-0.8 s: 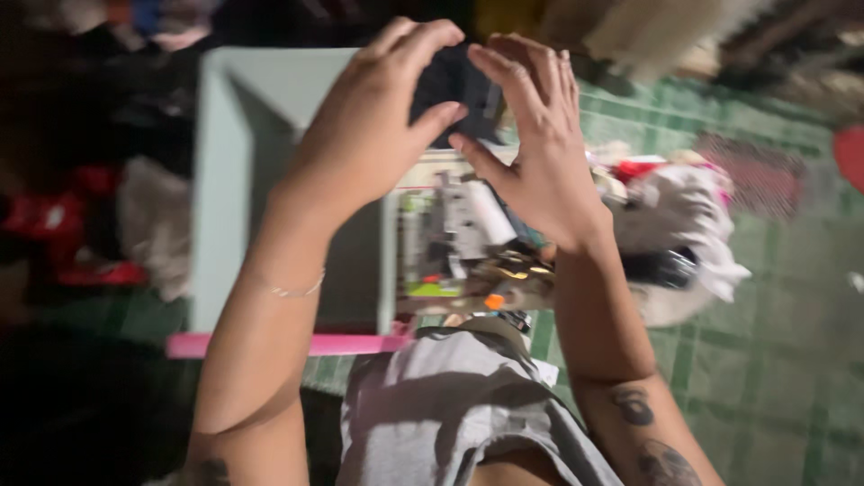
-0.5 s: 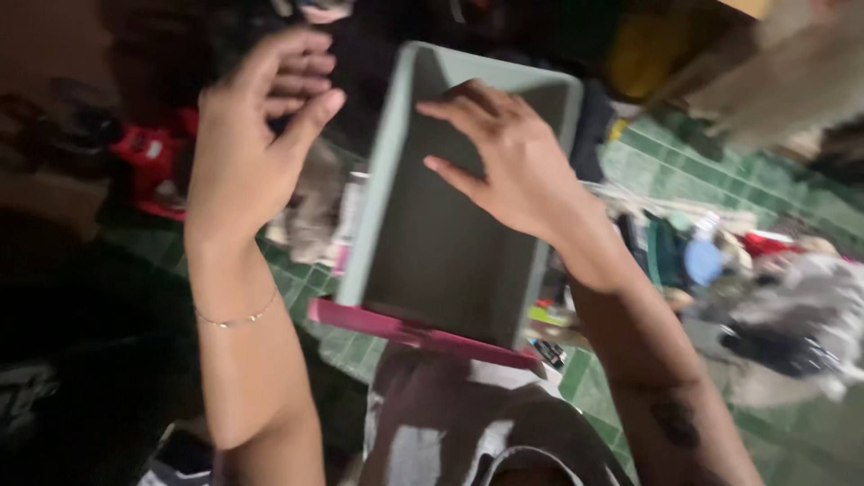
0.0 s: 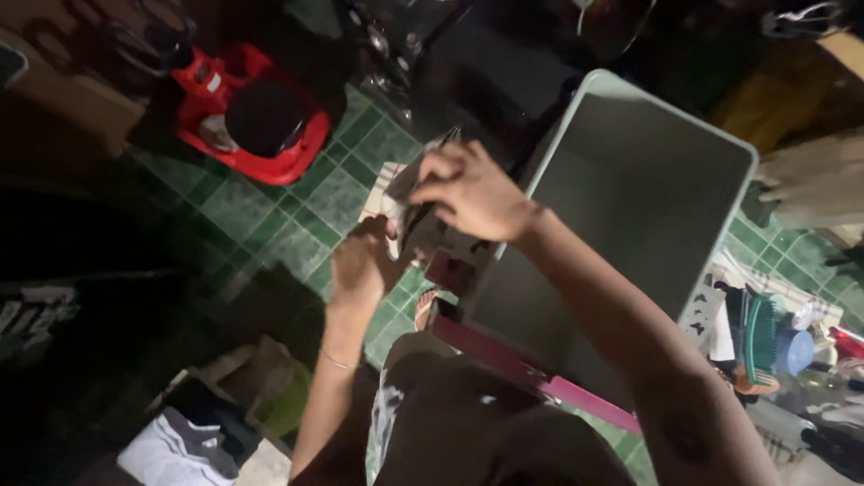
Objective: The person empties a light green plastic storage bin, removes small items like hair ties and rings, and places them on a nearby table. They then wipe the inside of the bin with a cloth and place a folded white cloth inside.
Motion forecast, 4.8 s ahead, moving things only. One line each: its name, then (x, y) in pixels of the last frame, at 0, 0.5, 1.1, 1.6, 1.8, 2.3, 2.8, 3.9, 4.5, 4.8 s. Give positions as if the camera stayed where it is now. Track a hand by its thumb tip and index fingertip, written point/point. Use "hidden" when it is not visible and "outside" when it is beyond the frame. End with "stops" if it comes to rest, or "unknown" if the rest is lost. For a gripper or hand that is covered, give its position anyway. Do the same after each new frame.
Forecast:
translucent SHEIN zip pouch: (416, 200) (429, 177) (427, 200) (436, 154) (552, 103) (762, 229) (707, 192) (649, 216) stops
left hand: (420, 251)/(388, 235) (403, 249)/(394, 257) (432, 240)/(393, 211) (391, 198)/(386, 185) (488, 120)/(494, 84) (790, 186)/(756, 183) (701, 152)/(687, 155) (601, 170)/(613, 139) (458, 238)/(453, 230) (477, 246)/(461, 211)
right hand: (441, 219)/(419, 204) (411, 241)/(398, 238) (440, 147)/(445, 146) (484, 100)/(491, 83) (677, 63)/(684, 54) outside (847, 196)/(856, 187) (642, 195)/(658, 168) (463, 224)/(457, 219) (464, 203)/(455, 194)

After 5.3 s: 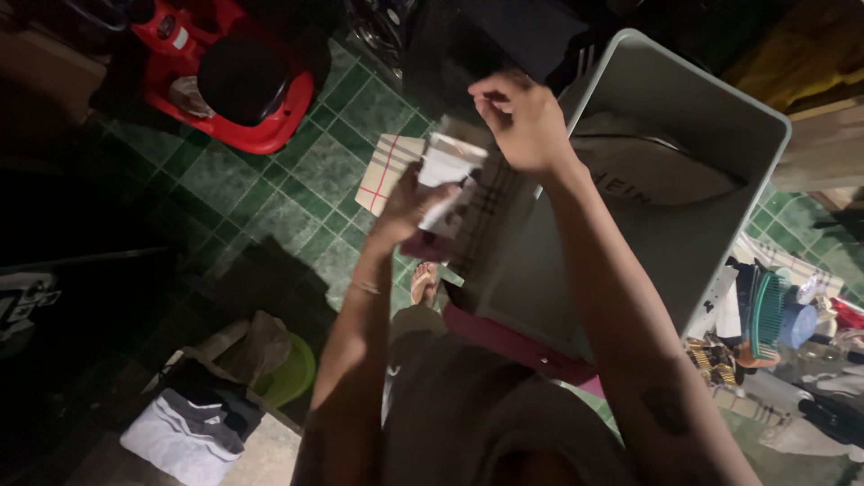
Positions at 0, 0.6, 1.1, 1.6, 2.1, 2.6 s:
white and pink printed box bundle: (445, 192) (666, 201) (561, 256) (542, 222) (561, 227) (728, 296)
left hand: (458, 183)/(425, 153) (657, 205)/(634, 186) (610, 198)/(615, 168) (575, 201)/(569, 174) (615, 197)/(623, 140) (817, 433)/(848, 420)
right hand: (477, 101)/(473, 86) (675, 215)/(712, 159) (562, 246)/(566, 243) (546, 206)/(551, 194) (574, 191)/(580, 194) (832, 426)/(833, 411)

